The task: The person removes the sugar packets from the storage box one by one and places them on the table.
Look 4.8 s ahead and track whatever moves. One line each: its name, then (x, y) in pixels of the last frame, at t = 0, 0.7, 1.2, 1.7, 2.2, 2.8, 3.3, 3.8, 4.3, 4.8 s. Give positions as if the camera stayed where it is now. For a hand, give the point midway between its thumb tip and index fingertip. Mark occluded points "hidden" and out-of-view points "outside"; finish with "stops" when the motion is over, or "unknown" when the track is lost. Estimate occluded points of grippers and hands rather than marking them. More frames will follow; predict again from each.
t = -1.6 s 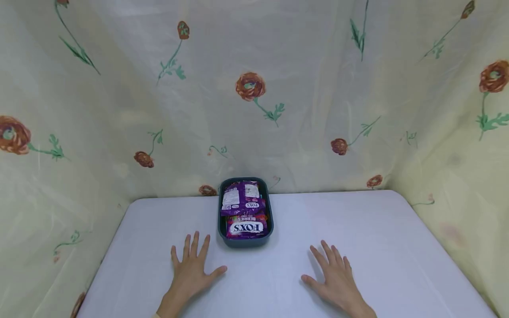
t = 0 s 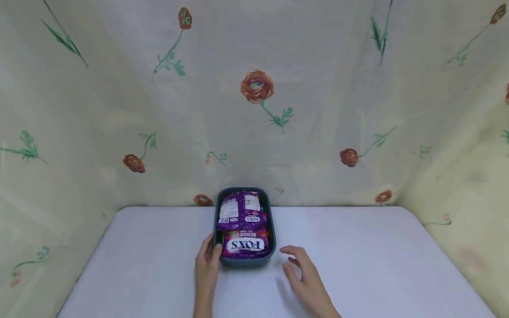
purple Fox's candy packet with white back label: (241, 210) (241, 210) (241, 210) (240, 209) (238, 208) (239, 208) (239, 211) (239, 211) (245, 214) (266, 223)
right hand: (290, 250) (269, 235) (265, 214) (267, 207) (266, 201) (258, 195) (259, 199) (259, 199) (267, 202) (287, 210)

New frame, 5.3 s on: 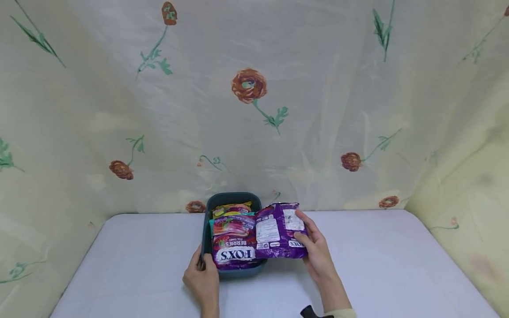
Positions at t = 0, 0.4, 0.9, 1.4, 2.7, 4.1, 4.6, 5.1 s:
purple Fox's candy packet with white back label: (280, 231) (288, 234) (292, 236) (291, 241) (288, 248) stops
right hand: (302, 218) (310, 218) (313, 219) (311, 224) (307, 231) stops

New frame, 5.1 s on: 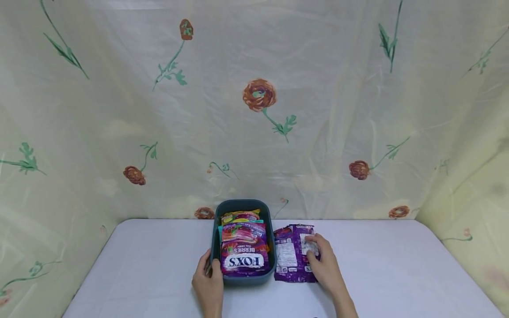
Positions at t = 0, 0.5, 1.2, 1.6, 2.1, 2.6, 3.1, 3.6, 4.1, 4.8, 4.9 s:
right hand: (314, 238) (313, 233) (303, 229) (295, 228) (285, 230) (273, 229) (271, 228) (265, 230) (260, 233) (261, 238) (260, 238)

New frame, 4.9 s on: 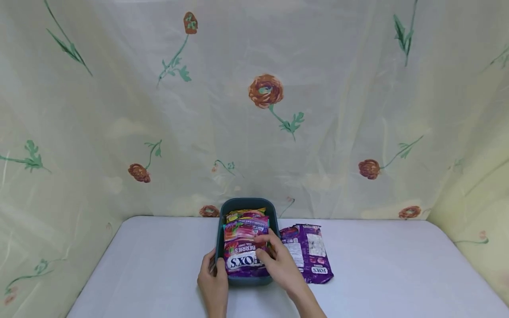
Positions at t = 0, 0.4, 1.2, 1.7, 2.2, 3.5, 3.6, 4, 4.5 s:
purple Fox's Berries candy packet: (247, 247) (246, 246) (246, 246) (246, 245) (247, 243) (263, 234) (264, 233) (268, 231) (276, 229)
right hand: (266, 238) (264, 239) (263, 239) (265, 237) (268, 234) (289, 224) (290, 223) (294, 222) (301, 221)

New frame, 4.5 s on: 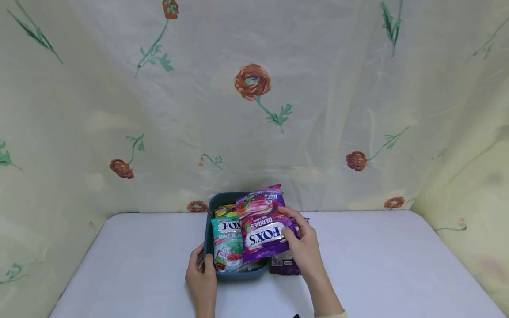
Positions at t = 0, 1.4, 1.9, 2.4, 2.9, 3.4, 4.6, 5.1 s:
purple Fox's Berries candy packet: (265, 223) (283, 222) (291, 222) (298, 221) (307, 221) (315, 223) (332, 231) (336, 235)
right hand: (289, 214) (307, 212) (315, 211) (324, 210) (332, 211) (340, 212) (354, 219) (358, 222)

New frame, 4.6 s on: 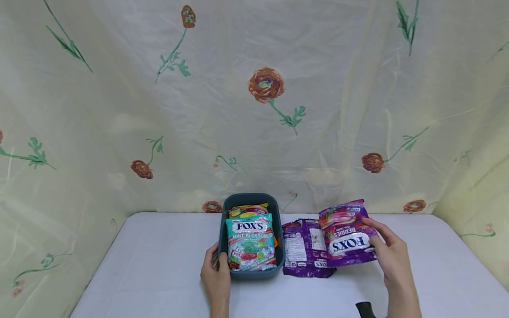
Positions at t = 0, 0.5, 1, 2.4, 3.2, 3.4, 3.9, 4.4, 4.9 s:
purple Fox's Berries candy packet: (347, 233) (351, 237) (351, 241) (351, 249) stops
right hand: (371, 222) (375, 226) (373, 229) (382, 241) (403, 242) (406, 240) (383, 232) (363, 230) (336, 230)

